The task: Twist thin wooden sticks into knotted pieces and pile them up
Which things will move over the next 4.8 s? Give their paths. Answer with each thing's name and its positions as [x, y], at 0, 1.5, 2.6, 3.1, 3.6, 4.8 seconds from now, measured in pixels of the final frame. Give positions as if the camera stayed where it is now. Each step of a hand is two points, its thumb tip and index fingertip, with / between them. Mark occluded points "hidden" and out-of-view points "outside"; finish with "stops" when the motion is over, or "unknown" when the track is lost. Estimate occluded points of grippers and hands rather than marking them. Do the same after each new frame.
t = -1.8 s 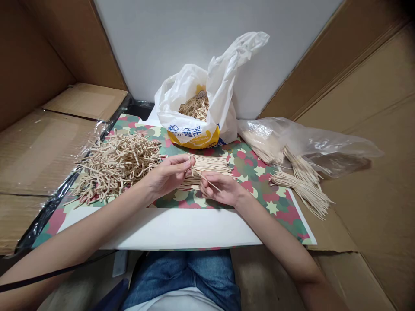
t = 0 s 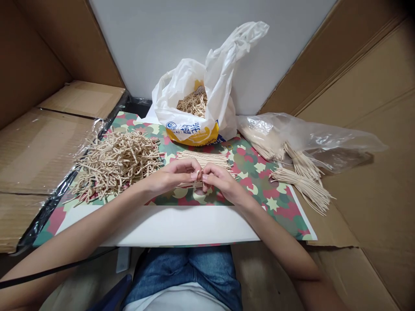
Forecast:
left hand: [201, 177]/[202, 178] [202, 180]/[200, 184] [204, 178]/[202, 178] [199, 179]/[201, 181] [198, 182]/[198, 187] [202, 184]/[202, 189]
right hand: [202, 177]/[203, 180] [202, 181]/[203, 181] [203, 174]/[208, 177] [202, 174]/[203, 170] [216, 174]/[215, 169] [204, 183]/[205, 185]

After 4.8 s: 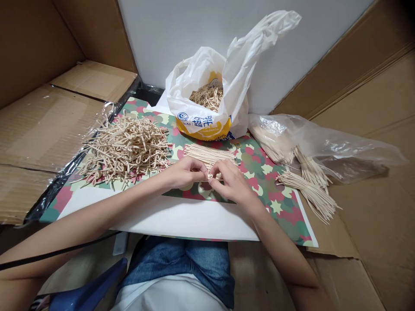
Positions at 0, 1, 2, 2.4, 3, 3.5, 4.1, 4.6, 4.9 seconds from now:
thin pale wooden stick: [209, 175] [208, 172] [209, 162] [215, 163] [213, 179] [208, 184] [207, 183] [206, 185] [207, 189]
left hand: [209, 178]/[209, 183] [205, 169]/[206, 173] [202, 157]/[201, 159] [210, 164]/[207, 171] [213, 180]/[212, 182] [205, 182]/[201, 192] [204, 178]/[197, 189] [206, 185]/[202, 191] [207, 189]/[202, 194]
right hand: [211, 178]/[212, 179] [210, 176]/[212, 175] [219, 168]/[218, 171] [224, 167]/[223, 163] [216, 182]/[218, 194] [210, 186]/[215, 197] stops

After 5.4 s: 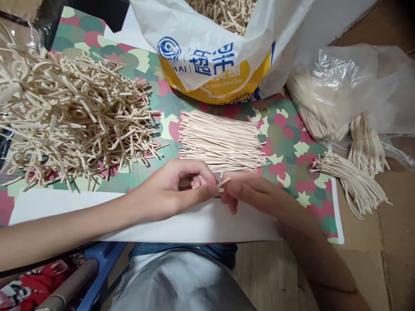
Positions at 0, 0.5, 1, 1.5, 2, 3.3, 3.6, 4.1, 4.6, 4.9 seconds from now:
thin pale wooden stick: [220, 187] [219, 187] [218, 184] [215, 187] [215, 184] [217, 205] [215, 211] [221, 209] [220, 209] [220, 194]
left hand: [219, 187]/[214, 195] [221, 197]/[210, 203] [214, 184]/[208, 197] [211, 184]/[199, 197] [211, 184]/[199, 196] [204, 207]/[217, 205] [202, 206]/[218, 209] [202, 208]/[217, 212] [204, 212]/[212, 217] [209, 206]/[214, 198]
right hand: [228, 180]/[229, 205] [220, 188]/[230, 209] [219, 187]/[228, 203] [220, 190]/[233, 206] [220, 188]/[231, 207] [235, 191]/[228, 205] [215, 205]/[217, 219] [227, 207]/[230, 216] [225, 209]/[233, 217] [227, 195]/[232, 206]

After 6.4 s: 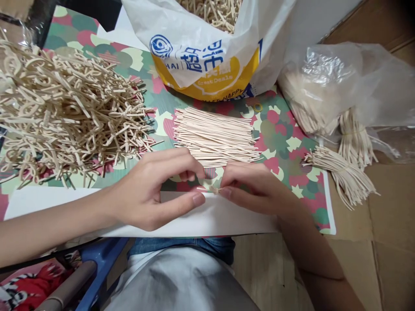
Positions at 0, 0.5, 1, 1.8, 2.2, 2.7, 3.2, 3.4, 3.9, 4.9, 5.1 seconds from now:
thin pale wooden stick: [211, 188] [211, 192] [212, 196] [208, 190] [210, 183] [164, 212] hidden hidden hidden hidden outside
left hand: [201, 198]/[204, 186] [203, 192]/[200, 198] [204, 191]/[201, 200] [201, 187]/[197, 196] [202, 180]/[204, 183] [145, 229]/[157, 212] unknown
right hand: [222, 190]/[229, 198] [217, 198]/[221, 200] [221, 198]/[228, 208] [224, 190]/[236, 201] [222, 178]/[216, 182] [256, 129]/[244, 135] [257, 127]/[246, 133] [252, 129]/[244, 135] unknown

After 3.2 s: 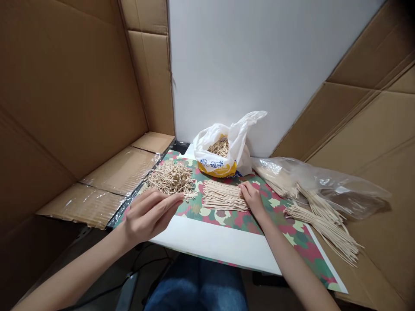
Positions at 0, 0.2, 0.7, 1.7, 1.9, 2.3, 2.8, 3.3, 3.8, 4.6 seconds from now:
thin pale wooden stick: [189, 196] [185, 193] [208, 215] [219, 241] [220, 244] [217, 236] [215, 239] [214, 242] [218, 239] [219, 238]
left hand: [176, 203]/[186, 197] [170, 198]/[180, 193] [194, 217]/[204, 214] [209, 240]/[219, 236] [209, 241]/[220, 237] [205, 235]/[212, 231] [204, 240]/[215, 238] [205, 244]/[213, 243] [205, 239]/[213, 237] [211, 236]/[210, 241]
right hand: [242, 186]/[240, 190] [240, 187]/[239, 191] [217, 211]/[209, 227] [220, 244]/[222, 250] [220, 244]/[222, 252] [221, 243]/[220, 247] [214, 242]/[218, 262] [213, 244]/[221, 270] [224, 240]/[218, 252] [223, 236]/[223, 249]

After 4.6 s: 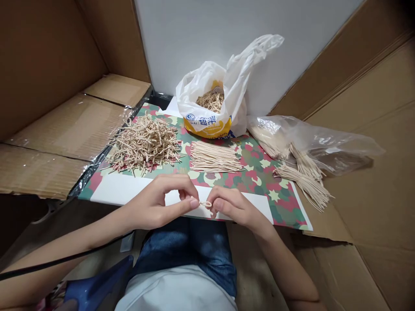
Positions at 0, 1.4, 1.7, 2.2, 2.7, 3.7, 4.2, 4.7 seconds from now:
thin pale wooden stick: [206, 205] [206, 209] [205, 215] [202, 217] [200, 210] [205, 224] hidden hidden
left hand: [197, 204]/[196, 209] [205, 216]/[203, 211] [196, 213]/[201, 213] [191, 216]/[189, 221] [191, 212]/[186, 217] [188, 215]/[196, 221] [125, 184]/[128, 158] [113, 171]/[120, 170]
right hand: [212, 202]/[211, 214] [204, 199]/[209, 210] [206, 204]/[210, 213] [209, 208]/[211, 219] [196, 222]/[210, 220] [211, 219]/[214, 222] [201, 170]/[198, 174] [230, 146]/[223, 147]

